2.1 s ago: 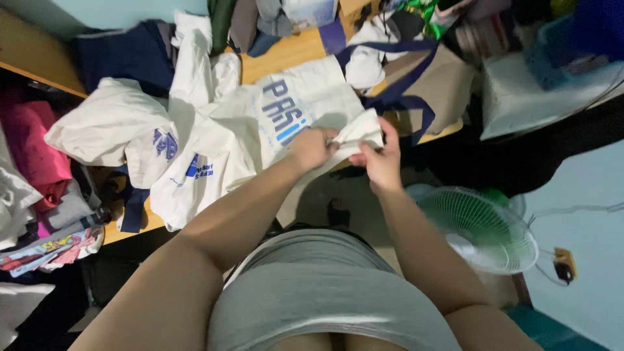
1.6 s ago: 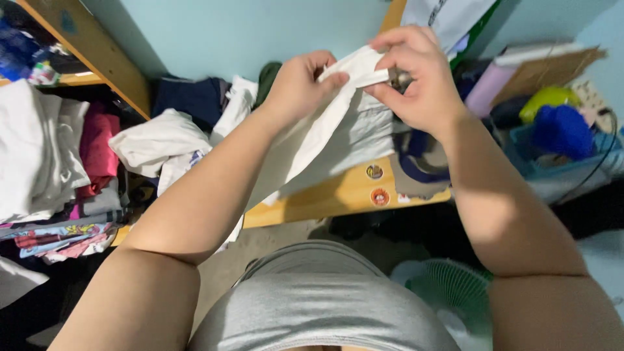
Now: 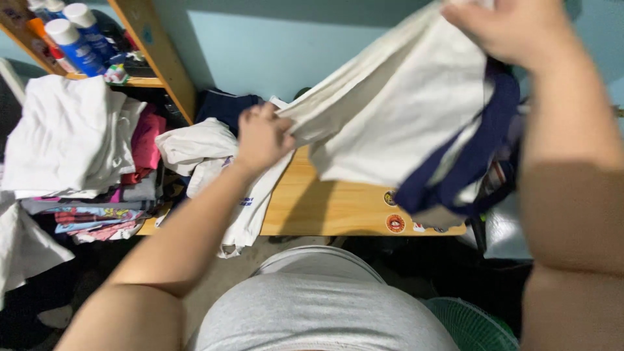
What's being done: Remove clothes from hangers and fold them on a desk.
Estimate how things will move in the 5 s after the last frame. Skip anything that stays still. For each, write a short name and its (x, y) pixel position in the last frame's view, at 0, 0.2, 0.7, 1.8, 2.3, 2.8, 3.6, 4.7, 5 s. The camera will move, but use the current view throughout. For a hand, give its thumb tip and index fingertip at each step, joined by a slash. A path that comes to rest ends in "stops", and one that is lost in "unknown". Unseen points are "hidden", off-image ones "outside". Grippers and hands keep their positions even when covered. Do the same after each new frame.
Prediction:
white tote bag with navy handles: (400, 117) (343, 144) (318, 175) (330, 100) (319, 169) (319, 170) (319, 180) (316, 183) (314, 170)
left hand: (290, 139)/(291, 127) (250, 106)/(253, 95) (338, 123)/(335, 106) (197, 103)/(195, 113) (304, 186)/(298, 169) (335, 167)/(333, 168) (335, 162)/(324, 146) (342, 168)/(334, 158) (279, 193)/(270, 179)

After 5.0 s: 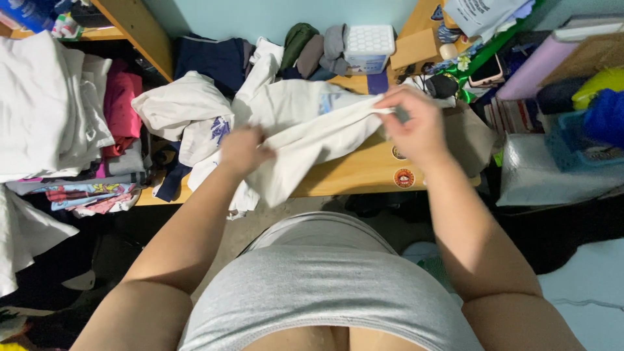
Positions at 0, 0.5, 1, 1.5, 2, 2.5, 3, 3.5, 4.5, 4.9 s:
white tote bag with navy handles: (312, 132) (319, 127) (319, 141) (321, 128) (324, 127) (318, 134) (317, 142) (280, 150) (392, 138) (387, 139)
left hand: (276, 157)/(265, 142) (239, 155)/(236, 153) (244, 151)/(227, 140) (222, 133)/(222, 126) (241, 160)/(235, 124) (228, 148)/(233, 134) (239, 157)/(241, 130) (345, 152)/(345, 145) (280, 172)/(277, 163) (278, 149)/(276, 151)
right hand: (375, 115)/(377, 109) (414, 91)/(427, 79) (399, 145)/(415, 137) (430, 136)/(428, 137) (434, 135)/(432, 136) (408, 153)/(410, 141) (389, 143)/(398, 138) (362, 146)/(361, 139) (501, 97)/(508, 100) (512, 104)/(518, 104)

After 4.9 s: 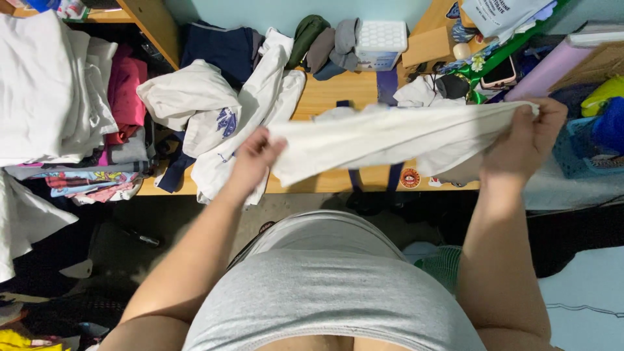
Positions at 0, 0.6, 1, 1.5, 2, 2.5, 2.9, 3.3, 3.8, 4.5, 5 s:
white tote bag with navy handles: (395, 138) (374, 159) (376, 155) (386, 124) (329, 98) (326, 136) (338, 168) (337, 165) (335, 163) (336, 161) (332, 166)
left hand: (283, 143)/(280, 146) (282, 183)/(259, 144) (296, 206)/(281, 184) (271, 150)/(265, 139) (224, 17)/(203, 1) (366, 56)/(380, 26) (314, 150)/(315, 110) (292, 130)/(282, 133) (323, 126)/(321, 111) (328, 109)/(328, 101) (375, 131)/(378, 125)
right hand: (524, 108)/(529, 108) (482, 127)/(491, 120) (473, 108)/(480, 103) (511, 78)/(523, 69) (469, 72)/(467, 52) (386, 186)/(385, 182) (390, 216)/(392, 211) (390, 212)/(394, 208) stops

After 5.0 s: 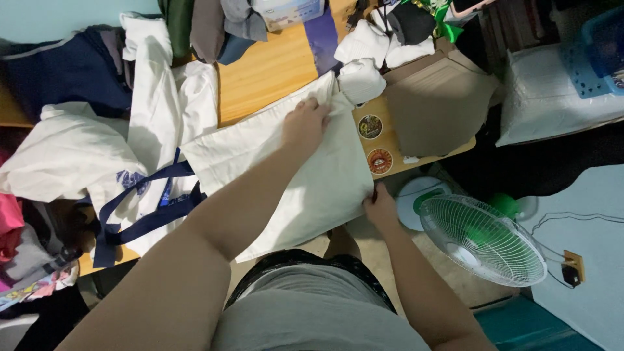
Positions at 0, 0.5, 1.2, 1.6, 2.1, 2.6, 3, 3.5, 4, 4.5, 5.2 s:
rolled white socks: (361, 81) (360, 82) (386, 16) stops
left hand: (325, 118)/(326, 106) (318, 109)/(312, 94) (310, 125)/(313, 105) (275, 165)/(274, 124) (287, 168)/(278, 127) (289, 169)/(279, 129) (288, 170)/(278, 127) (205, 160)/(197, 145) (233, 171)/(222, 156) (244, 186)/(240, 172) (219, 129)/(205, 108)
right hand: (366, 198)/(373, 191) (366, 111)/(381, 86) (337, 103)/(325, 79) (341, 114)/(337, 105) (327, 107)/(335, 102) (349, 81)/(353, 86) (346, 119)/(325, 95) (328, 90)/(325, 77) (341, 98)/(339, 83) (337, 92)/(341, 85) (321, 117)/(335, 66)

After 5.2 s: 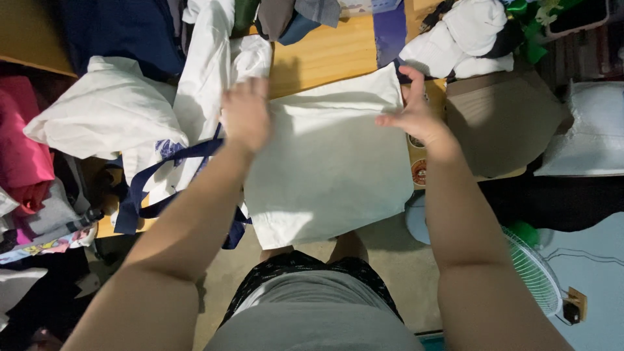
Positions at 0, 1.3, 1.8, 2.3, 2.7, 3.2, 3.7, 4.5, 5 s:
white tote bag with navy handles: (327, 161) (324, 159) (323, 164) (326, 152) (396, 139) (329, 184) (349, 84) hidden (292, 296)
left hand: (266, 114)/(256, 90) (259, 128)/(243, 116) (339, 125)/(333, 81) (347, 54)/(340, 39) (158, 29)/outside (90, 64)/(74, 47) (155, 32)/(105, 18) unknown
right hand: (375, 120)/(399, 69) (390, 84)/(397, 92) (376, 98)/(387, 91) (405, 179)/(410, 162) outside (530, 6)/outside outside unknown

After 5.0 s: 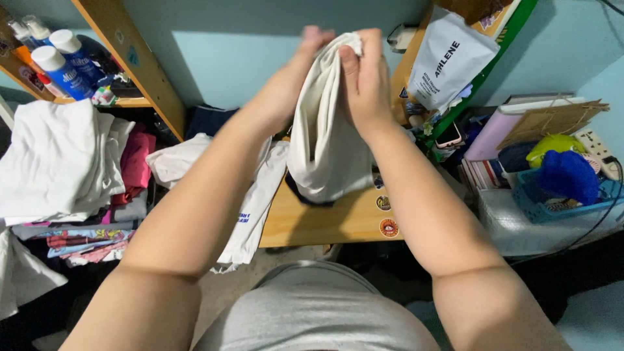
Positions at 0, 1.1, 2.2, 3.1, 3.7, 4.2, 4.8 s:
white tote bag with navy handles: (330, 127) (318, 199) (317, 200) (320, 201) (319, 200) (314, 199) (309, 201)
left hand: (315, 36)/(335, 31) (268, 180)/(263, 164) (287, 224)/(295, 210) (314, 245)/(308, 216) (187, 208)/(189, 194) (199, 211)/(184, 185) (206, 209)/(194, 182)
right hand: (346, 49)/(349, 46) (365, 220)/(367, 223) (371, 215)/(369, 221) (346, 209)/(358, 189) (316, 223)/(328, 205) (286, 232)/(293, 203) (295, 201)/(301, 205)

